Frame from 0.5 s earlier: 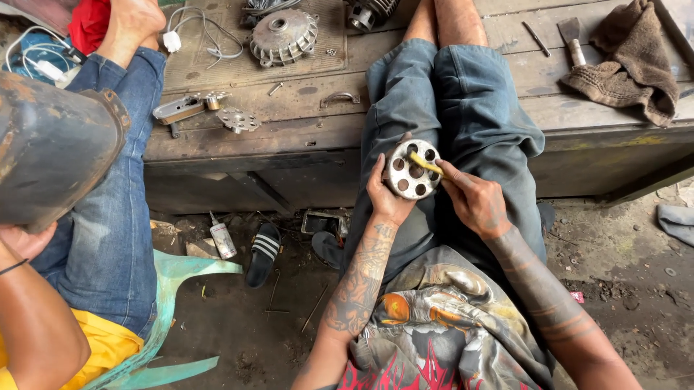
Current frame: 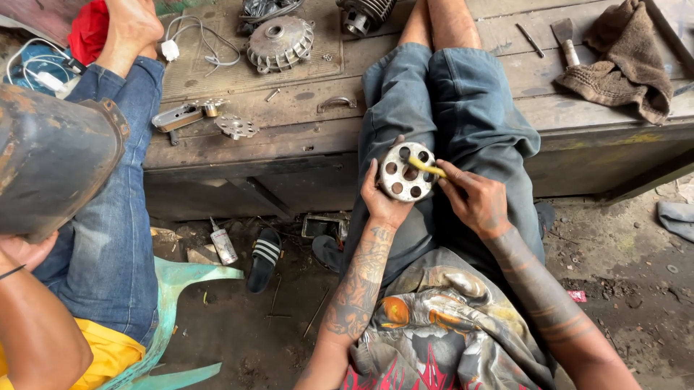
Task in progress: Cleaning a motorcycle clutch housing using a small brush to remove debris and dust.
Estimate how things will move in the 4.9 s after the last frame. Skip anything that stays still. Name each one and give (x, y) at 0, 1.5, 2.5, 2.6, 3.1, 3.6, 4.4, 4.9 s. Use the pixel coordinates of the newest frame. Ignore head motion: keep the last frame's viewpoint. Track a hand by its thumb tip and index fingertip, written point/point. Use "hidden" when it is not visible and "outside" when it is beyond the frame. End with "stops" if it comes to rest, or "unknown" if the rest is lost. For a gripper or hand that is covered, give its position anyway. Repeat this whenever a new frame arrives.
round metal clutch housing with holes: (409, 172) (405, 172) (413, 174) (412, 173) (396, 169) (394, 168) (409, 172) (413, 175)
small yellow brush: (428, 168) (438, 166) (424, 178) (436, 166) (452, 164) (435, 187) (432, 171) (447, 165)
left hand: (373, 160)/(397, 140) (369, 163)/(386, 137) (381, 161)/(401, 137) (380, 161)/(400, 137) (363, 159)/(387, 133) (352, 161)/(377, 132) (375, 161)/(396, 136) (382, 162)/(403, 138)
right hand: (441, 185)/(436, 166) (446, 182)/(447, 178) (451, 183)/(443, 173) (452, 178)/(445, 169) (462, 174)/(456, 168) (448, 192)/(442, 188) (447, 180)/(443, 175) (454, 180)/(449, 175)

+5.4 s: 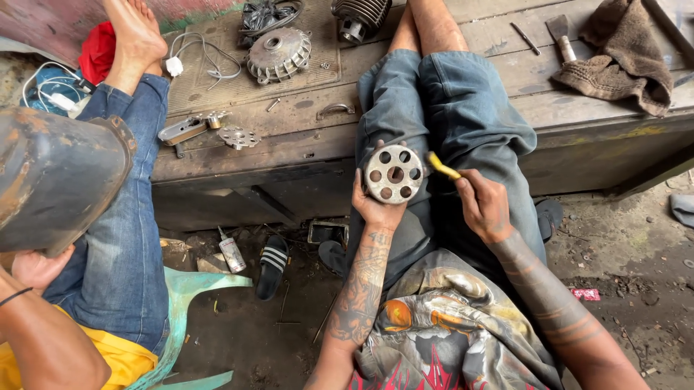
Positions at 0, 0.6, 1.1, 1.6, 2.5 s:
round metal clutch housing with holes: (394, 174) (405, 175) stops
small yellow brush: (446, 169) (409, 199) (453, 172) (408, 187) (419, 182)
left hand: (358, 165)/(382, 138) (368, 158)/(390, 141) (372, 164)/(393, 141) (376, 155)/(396, 143) (372, 166)/(395, 141)
right hand: (456, 178)/(450, 176) (430, 200)/(427, 198) (467, 185)/(457, 172) (435, 197)/(428, 181) (442, 188)/(435, 173)

